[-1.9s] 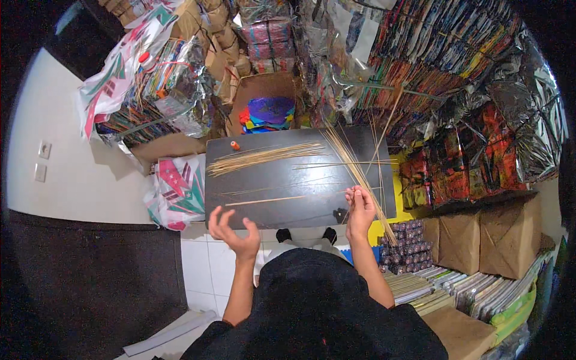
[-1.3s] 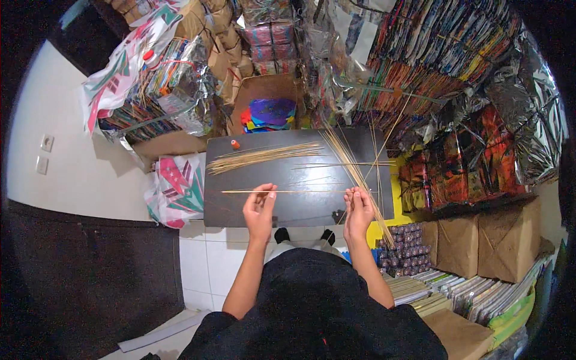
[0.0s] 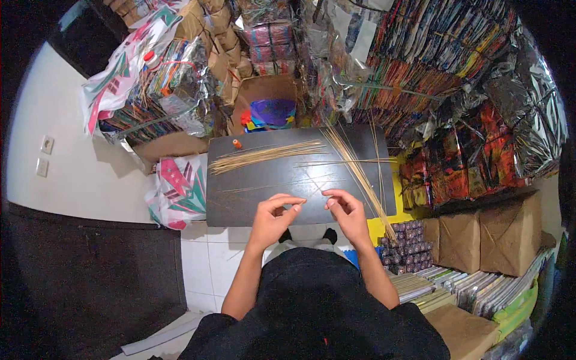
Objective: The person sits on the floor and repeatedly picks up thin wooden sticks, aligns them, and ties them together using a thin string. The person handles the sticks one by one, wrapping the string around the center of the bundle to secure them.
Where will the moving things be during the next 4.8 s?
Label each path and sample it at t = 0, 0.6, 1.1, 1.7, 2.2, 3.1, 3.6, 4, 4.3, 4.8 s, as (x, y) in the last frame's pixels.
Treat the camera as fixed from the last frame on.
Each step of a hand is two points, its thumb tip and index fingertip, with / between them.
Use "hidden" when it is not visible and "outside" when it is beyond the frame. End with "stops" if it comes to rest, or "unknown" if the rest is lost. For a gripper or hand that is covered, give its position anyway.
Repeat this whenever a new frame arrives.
long thin wooden stick: (315, 184) (325, 178) (322, 175) (300, 183) (292, 195) (297, 199) stops
left hand: (299, 207)/(303, 199) (296, 221)/(303, 215) (286, 220)/(290, 216) (296, 207)/(296, 204) (297, 204)/(297, 203) stops
right hand: (330, 201)/(325, 196) (335, 193)/(330, 192) (332, 192)/(327, 192) (316, 206)/(311, 202) (312, 213)/(308, 205) (315, 211)/(313, 202) (313, 210)/(313, 204) (311, 210)/(310, 204) stops

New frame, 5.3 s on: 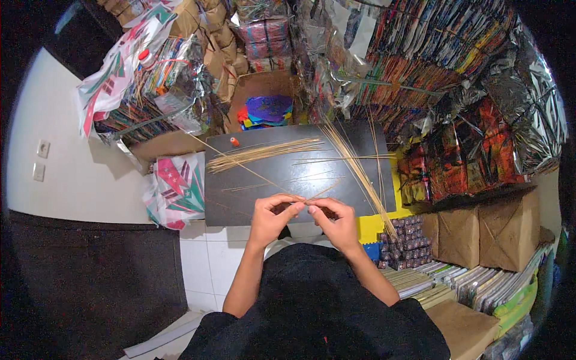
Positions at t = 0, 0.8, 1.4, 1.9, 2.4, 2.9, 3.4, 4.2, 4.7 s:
thin wooden cross stick: (303, 202) (303, 203) (287, 199) (267, 191) (262, 187) (270, 198) (292, 231) (255, 214) (230, 186)
long thin wooden stick: (299, 197) (298, 200) (283, 196) (261, 189) (256, 184) (247, 205) (268, 220) (251, 214) (225, 182)
left hand: (302, 206)/(302, 201) (301, 207)/(301, 203) (287, 202)/(287, 201) (266, 193)/(266, 192) (262, 189)/(263, 189) (266, 210)/(266, 207) (286, 234)/(286, 232) (251, 215)/(254, 213) (229, 189)/(229, 189)
right hand: (312, 209)/(310, 203) (312, 211)/(309, 204) (313, 217)/(310, 211) (332, 227)/(328, 224) (347, 220)/(345, 204) (336, 195)/(334, 183) (323, 184)/(322, 169) (351, 190)/(351, 186) (342, 177)/(345, 177)

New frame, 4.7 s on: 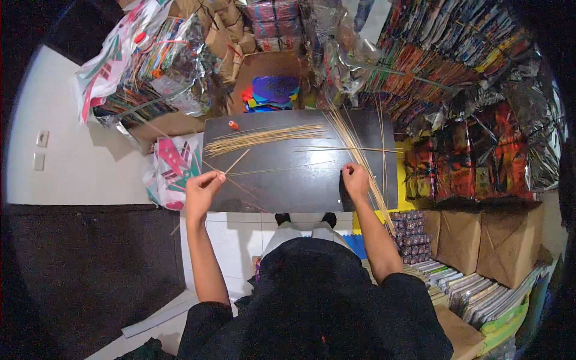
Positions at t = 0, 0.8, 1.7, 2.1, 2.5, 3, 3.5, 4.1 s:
thin wooden cross stick: (223, 175) (233, 174) (299, 168) (356, 184) (363, 195) (314, 193) (275, 196) (306, 204)
long thin wooden stick: (219, 171) (227, 173) (293, 166) (349, 182) (358, 191) (309, 190) (270, 196) (299, 202)
thin orange string: hidden hidden hidden (366, 194) (367, 198) (320, 203) (277, 205) (305, 208)
left hand: (223, 178)/(223, 178) (232, 177)/(234, 175) (300, 173)/(301, 170) (354, 190)/(354, 186) (360, 199)/(361, 196) (311, 199)/(313, 196) (270, 202)/(276, 195) (300, 210)/(304, 206)
right hand: (344, 168)/(347, 168) (344, 163)/(346, 162) (376, 184)/(376, 186) (370, 202)/(373, 200) (368, 207)/(372, 202) (335, 215)/(339, 211) (291, 219)/(295, 214) (310, 216)/(315, 211)

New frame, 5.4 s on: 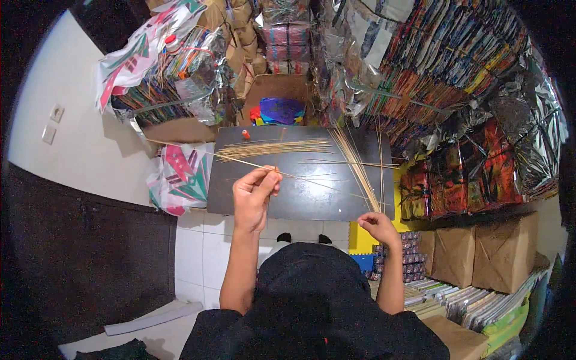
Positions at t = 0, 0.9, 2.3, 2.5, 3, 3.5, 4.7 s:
thin wooden cross stick: (276, 171) (308, 184) (281, 183) (302, 184) (307, 186) (319, 199) (275, 179)
long thin wooden stick: (271, 170) (303, 183) (276, 181) (296, 183) (302, 185) (312, 195) (270, 179)
thin orange string: (279, 173) (308, 187) (282, 184) (303, 186) (307, 188) (318, 199) (276, 182)
left hand: (274, 176)/(277, 171) (304, 189)/(306, 187) (279, 186)/(280, 184) (298, 190)/(300, 188) (303, 192)/(306, 190) (313, 206)/(314, 199) (272, 184)/(276, 181)
right hand: (360, 223)/(359, 218) (319, 213)/(308, 213) (351, 227)/(351, 225) (323, 211)/(326, 187) (316, 216)/(307, 213) (313, 214)/(304, 213) (356, 212)/(349, 212)

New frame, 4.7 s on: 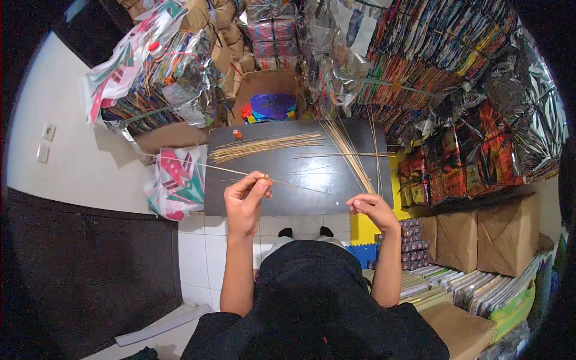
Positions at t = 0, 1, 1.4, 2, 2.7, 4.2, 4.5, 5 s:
thin wooden cross stick: (266, 178) (297, 183) (301, 183) (310, 191) (299, 206) (292, 174) (296, 175) (308, 190)
long thin wooden stick: (261, 178) (291, 183) (295, 185) (303, 189) (295, 201) (288, 175) (290, 176) (304, 186)
thin orange string: (269, 180) (298, 185) (301, 184) (307, 190) (300, 204) (296, 176) (298, 177) (309, 191)
left hand: (264, 183)/(268, 180) (294, 190)/(296, 186) (296, 188)/(299, 185) (304, 194)/(307, 189) (295, 207)/(298, 204) (290, 180)/(294, 177) (292, 181)/(296, 176) (307, 194)/(308, 190)
right hand: (354, 204)/(347, 205) (310, 208)/(300, 206) (308, 211)/(299, 210) (311, 204)/(302, 206) (343, 190)/(338, 193) (310, 202)/(300, 198) (303, 207)/(295, 207) (320, 189)/(313, 194)

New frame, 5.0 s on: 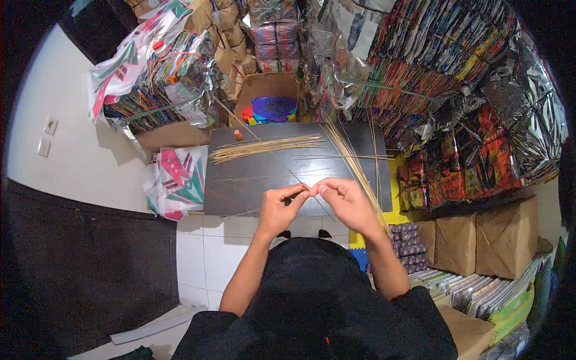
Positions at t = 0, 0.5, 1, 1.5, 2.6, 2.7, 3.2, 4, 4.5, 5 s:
thin wooden cross stick: (308, 190) (276, 181) (285, 175) (293, 177) (277, 186) (271, 183) (273, 179) (308, 189) (290, 205) (255, 177)
long thin wooden stick: (304, 185) (270, 179) (280, 175) (288, 177) (272, 187) (265, 183) (268, 179) (301, 189) (284, 202) (255, 178)
thin orange string: (310, 190) (278, 182) (288, 176) (296, 178) (280, 188) (273, 184) (277, 179) (306, 191) (291, 206) (261, 178)
left hand: (307, 194)/(308, 190) (270, 185)/(274, 182) (281, 179)/(284, 176) (291, 182)/(296, 180) (273, 191)/(276, 187) (266, 187)/(268, 182) (271, 184)/(274, 179) (302, 194)/(305, 191) (282, 206)/(286, 204) (254, 183)/(255, 176)
right hand: (321, 188)/(314, 192) (365, 183)/(362, 187) (331, 205)/(326, 189) (315, 204)/(303, 203) (361, 194)/(356, 196) (357, 203)/(351, 205) (321, 212)/(317, 195) (313, 211)/(304, 211) (366, 193)/(362, 199) (331, 225)/(327, 220)

